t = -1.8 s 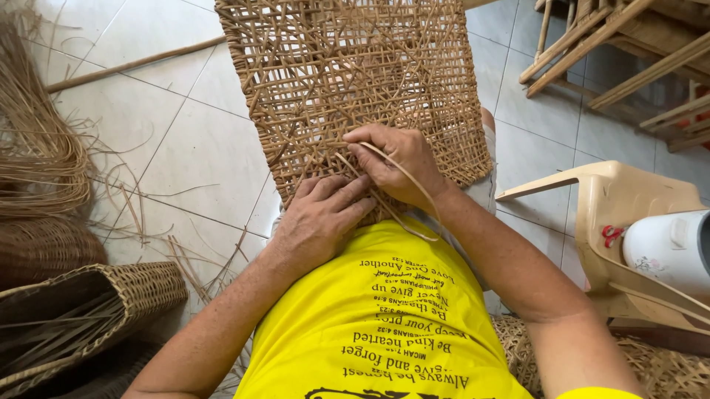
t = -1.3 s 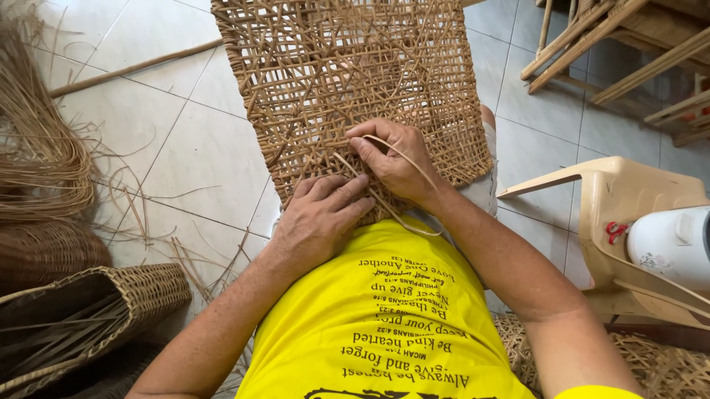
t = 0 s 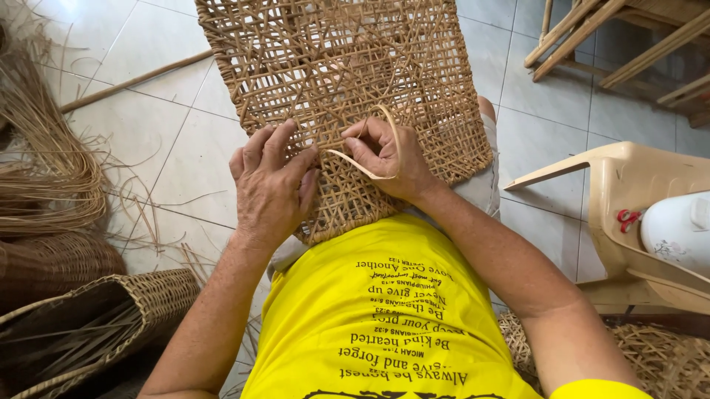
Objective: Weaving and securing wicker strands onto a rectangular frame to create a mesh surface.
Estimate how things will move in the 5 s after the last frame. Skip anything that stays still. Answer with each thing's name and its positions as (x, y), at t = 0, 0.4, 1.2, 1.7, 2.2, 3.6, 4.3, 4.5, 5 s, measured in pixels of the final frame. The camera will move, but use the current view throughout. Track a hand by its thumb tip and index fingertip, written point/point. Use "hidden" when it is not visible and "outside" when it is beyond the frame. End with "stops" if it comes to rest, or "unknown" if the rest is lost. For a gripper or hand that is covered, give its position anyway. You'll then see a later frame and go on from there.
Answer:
thin pale wicker strand: (397, 144) (380, 144) (387, 213) (485, 208) (463, 222) (466, 227) (464, 224) (464, 220) (458, 217)
left hand: (311, 168)/(312, 154) (310, 171)/(313, 156) (277, 151)/(275, 134) (303, 173)/(321, 153) (312, 195)/(321, 157) (285, 160)/(298, 134) (263, 147)/(286, 119) (254, 136)/(284, 111) (268, 125)/(300, 114)
right hand: (351, 141)/(346, 139) (353, 141)/(348, 139) (367, 126)/(357, 121) (360, 134)/(355, 118) (352, 137)/(352, 119) (357, 148)/(357, 128) (350, 159)/(350, 138) (346, 162)/(346, 142) (357, 162)/(358, 141)

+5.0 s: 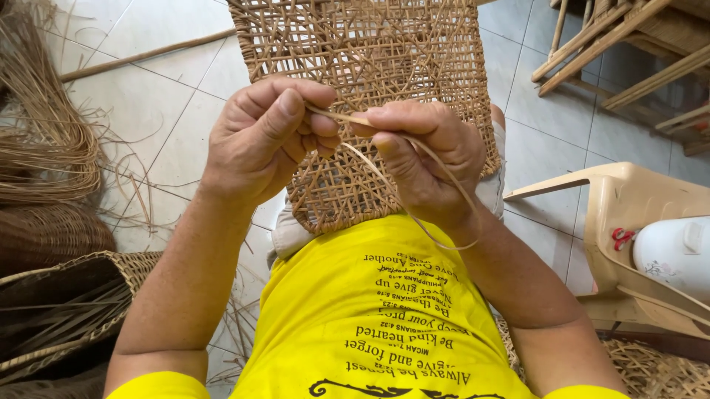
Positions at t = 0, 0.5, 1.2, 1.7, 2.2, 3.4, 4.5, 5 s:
thin pale wicker strand: (474, 213) (486, 217) (459, 223) (408, 133) (359, 151) (385, 160) (335, 138) (334, 146)
left hand: (288, 100)/(321, 93) (276, 107)/(300, 103) (321, 167)/(274, 109) (319, 118)/(319, 118) (311, 104)/(293, 108) (326, 113)/(324, 115) (267, 90)/(259, 96) (283, 102)/(276, 104)
right hand: (376, 147)/(380, 125) (386, 145)/(376, 115) (401, 125)/(393, 117) (390, 126)/(385, 117) (390, 135)/(387, 125) (398, 125)/(392, 119) (390, 134)/(388, 122) (391, 131)/(387, 122)

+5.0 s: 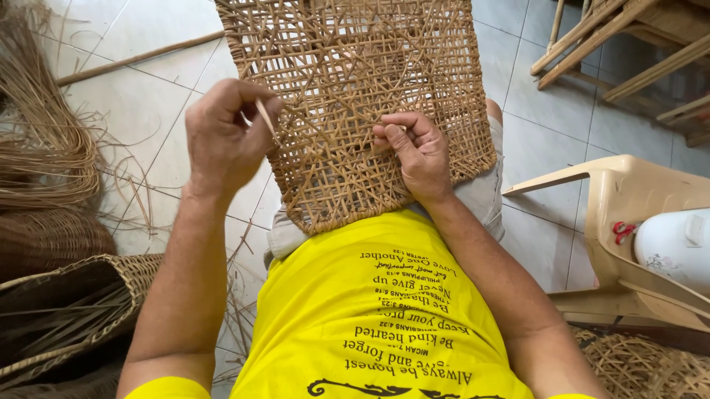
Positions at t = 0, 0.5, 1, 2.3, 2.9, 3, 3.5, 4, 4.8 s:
thin pale wicker strand: (333, 144) (453, 235) (450, 247) (449, 238) (437, 202) (432, 207) (399, 228) (387, 234) (389, 228)
left hand: (280, 101)/(274, 103) (349, 215)/(351, 199) (313, 211)/(347, 206) (336, 227)/(346, 216) (364, 206)/(374, 193) (363, 203)/(369, 185) (368, 214)/(377, 202) (374, 220)/(381, 207) (374, 222)/(383, 211)
right hand: (389, 128)/(385, 119) (387, 166)/(376, 165) (379, 217)/(367, 223) (380, 206)/(363, 204) (363, 140)/(358, 124) (358, 139)/(354, 124) (360, 138)/(351, 129) (356, 145)/(348, 136) (353, 150)/(344, 142)

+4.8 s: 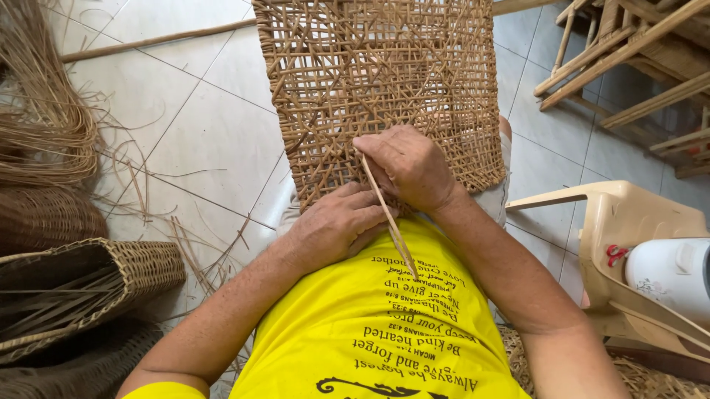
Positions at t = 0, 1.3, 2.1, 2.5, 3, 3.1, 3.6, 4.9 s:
thin pale wicker strand: (397, 233) (439, 219) (441, 211) (434, 208) (402, 167) (389, 160) (386, 160) (352, 161)
left hand: (384, 226)/(394, 216) (384, 227)/(391, 218) (385, 227)/(390, 217) (385, 226)/(389, 217) (325, 155)/(325, 137) (323, 154)/(325, 139) (329, 148)/(331, 140) (327, 134)/(323, 136)
right hand: (367, 153)/(360, 145) (371, 138)/(365, 131) (372, 137)/(367, 131) (371, 137)/(365, 131) (369, 139)/(364, 134) (370, 139)/(364, 134) (371, 138)/(364, 134) (365, 138)/(358, 135)

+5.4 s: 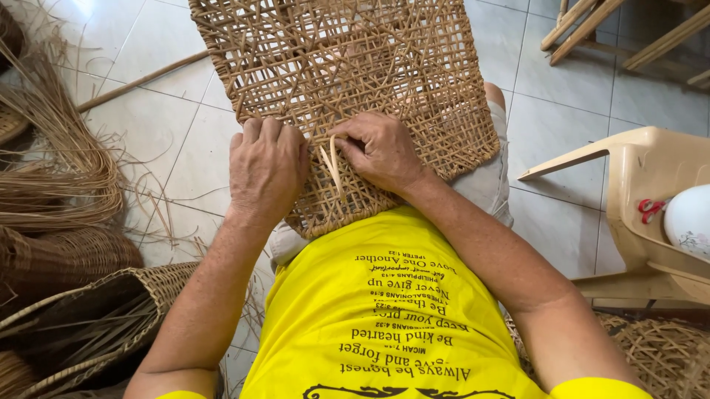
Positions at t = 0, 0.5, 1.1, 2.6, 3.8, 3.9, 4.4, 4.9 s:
thin pale wicker strand: (334, 166) (333, 171) (334, 168) (277, 168) (294, 110) (300, 110) (302, 165) (335, 171)
left hand: (295, 142)/(290, 148) (277, 131)/(273, 134) (300, 147)/(294, 148) (284, 144)/(286, 136) (252, 66)/(263, 65) (251, 67)/(236, 45) (311, 148)/(297, 117) (319, 146)/(321, 137)
right hand: (340, 142)/(332, 137) (339, 144)/(328, 138) (338, 146)/(330, 137) (325, 139)/(328, 139) (321, 137)/(330, 143) (320, 138)/(330, 143) (324, 143)/(327, 139) (327, 144)/(326, 141)

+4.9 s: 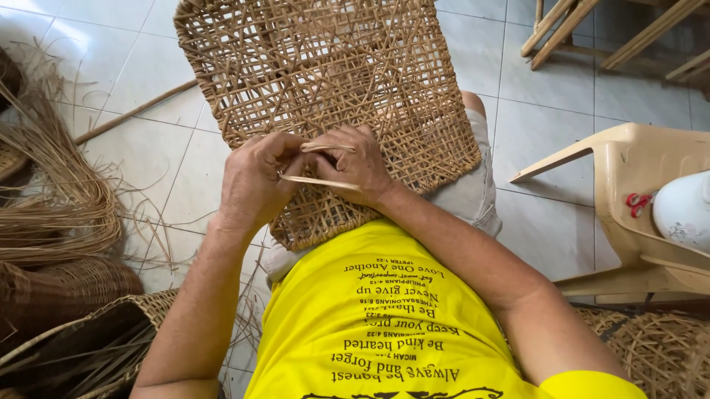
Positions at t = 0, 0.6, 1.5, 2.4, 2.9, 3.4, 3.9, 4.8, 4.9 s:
thin pale wicker strand: (319, 182) (322, 177) (305, 164) (247, 150) (143, 119) (141, 94) (296, 138) (202, 215) (199, 217)
left hand: (302, 159)/(303, 149) (297, 146)/(295, 151) (308, 145)/(310, 144) (255, 126)/(252, 131) (164, 75)/(155, 95) (64, 63)/(66, 70) (243, 122)/(243, 130) (241, 119)/(260, 121) (243, 120)/(265, 127)
right hand: (310, 156)/(309, 153) (312, 146)/(306, 148) (300, 158)/(311, 157) (314, 160)/(310, 161) (310, 159)/(309, 162) (311, 161)/(318, 165) (316, 170)/(310, 159) (313, 162)/(305, 158) (314, 162)/(304, 158)

